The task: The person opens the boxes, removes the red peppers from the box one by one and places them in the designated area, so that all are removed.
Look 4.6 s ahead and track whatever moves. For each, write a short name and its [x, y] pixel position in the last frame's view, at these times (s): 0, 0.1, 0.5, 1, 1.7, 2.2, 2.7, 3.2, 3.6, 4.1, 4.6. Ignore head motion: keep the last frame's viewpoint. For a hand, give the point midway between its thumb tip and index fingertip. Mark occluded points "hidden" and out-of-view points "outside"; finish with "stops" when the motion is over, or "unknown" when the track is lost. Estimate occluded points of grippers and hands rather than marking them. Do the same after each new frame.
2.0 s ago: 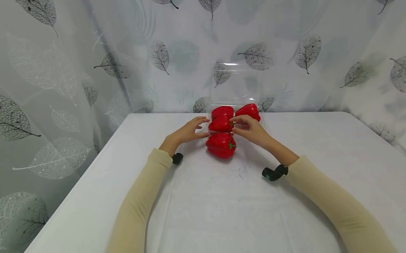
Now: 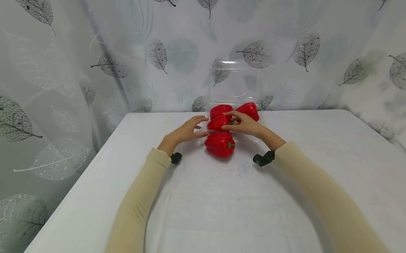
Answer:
right hand: [227, 121] [227, 121] [227, 121] [227, 120] [229, 119] [231, 117] [232, 116] [232, 115] [232, 114] [234, 113] [237, 115]

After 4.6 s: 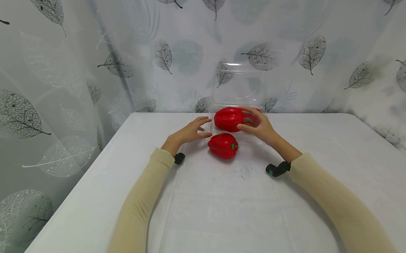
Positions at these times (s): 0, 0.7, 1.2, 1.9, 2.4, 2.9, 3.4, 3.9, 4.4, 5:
red bell pepper: [229, 119] [231, 122] [235, 123] [240, 125] [243, 126] [247, 128] [249, 132] [253, 136] [255, 139] [255, 143]
right hand: [241, 116] [243, 119] [246, 120] [252, 122] [255, 122] [259, 125] [261, 129] [265, 132] [268, 137] [267, 140]

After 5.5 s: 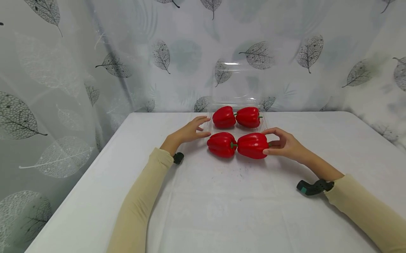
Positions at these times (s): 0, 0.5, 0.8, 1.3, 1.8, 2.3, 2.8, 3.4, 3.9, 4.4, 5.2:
right hand: [264, 142] [263, 142] [261, 142] [261, 142] [261, 141] [262, 140] [265, 138] [272, 133] [274, 131] [275, 129] [269, 126]

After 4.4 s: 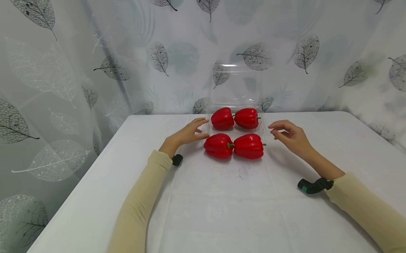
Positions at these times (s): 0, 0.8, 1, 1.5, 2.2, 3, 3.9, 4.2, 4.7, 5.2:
right hand: [273, 130] [267, 127] [266, 124] [263, 120] [262, 118] [260, 114] [255, 114] [254, 114] stops

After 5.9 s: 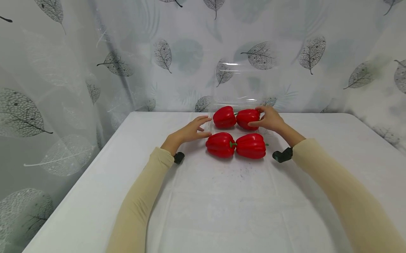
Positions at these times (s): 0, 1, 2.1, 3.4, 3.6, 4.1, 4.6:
red bell pepper: [248, 119] [248, 122] [250, 121] [253, 121] [253, 120] [255, 118] [258, 118]
right hand: [255, 117] [254, 118] [257, 118] [262, 117] [263, 117] [265, 115] [267, 115]

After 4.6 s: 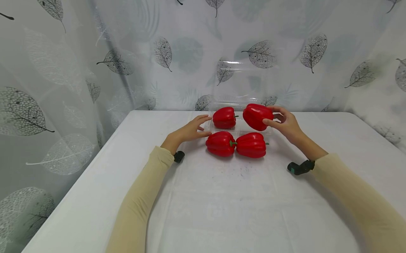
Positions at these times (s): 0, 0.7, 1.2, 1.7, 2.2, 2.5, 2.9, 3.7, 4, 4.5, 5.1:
red bell pepper: [258, 117] [259, 117] [261, 118] [265, 119] [269, 121] [271, 122] [273, 124] [279, 128] [281, 129] [284, 133] [285, 142]
right hand: [268, 114] [269, 114] [271, 115] [274, 116] [278, 118] [280, 119] [282, 120] [289, 123] [291, 126] [294, 129] [293, 136]

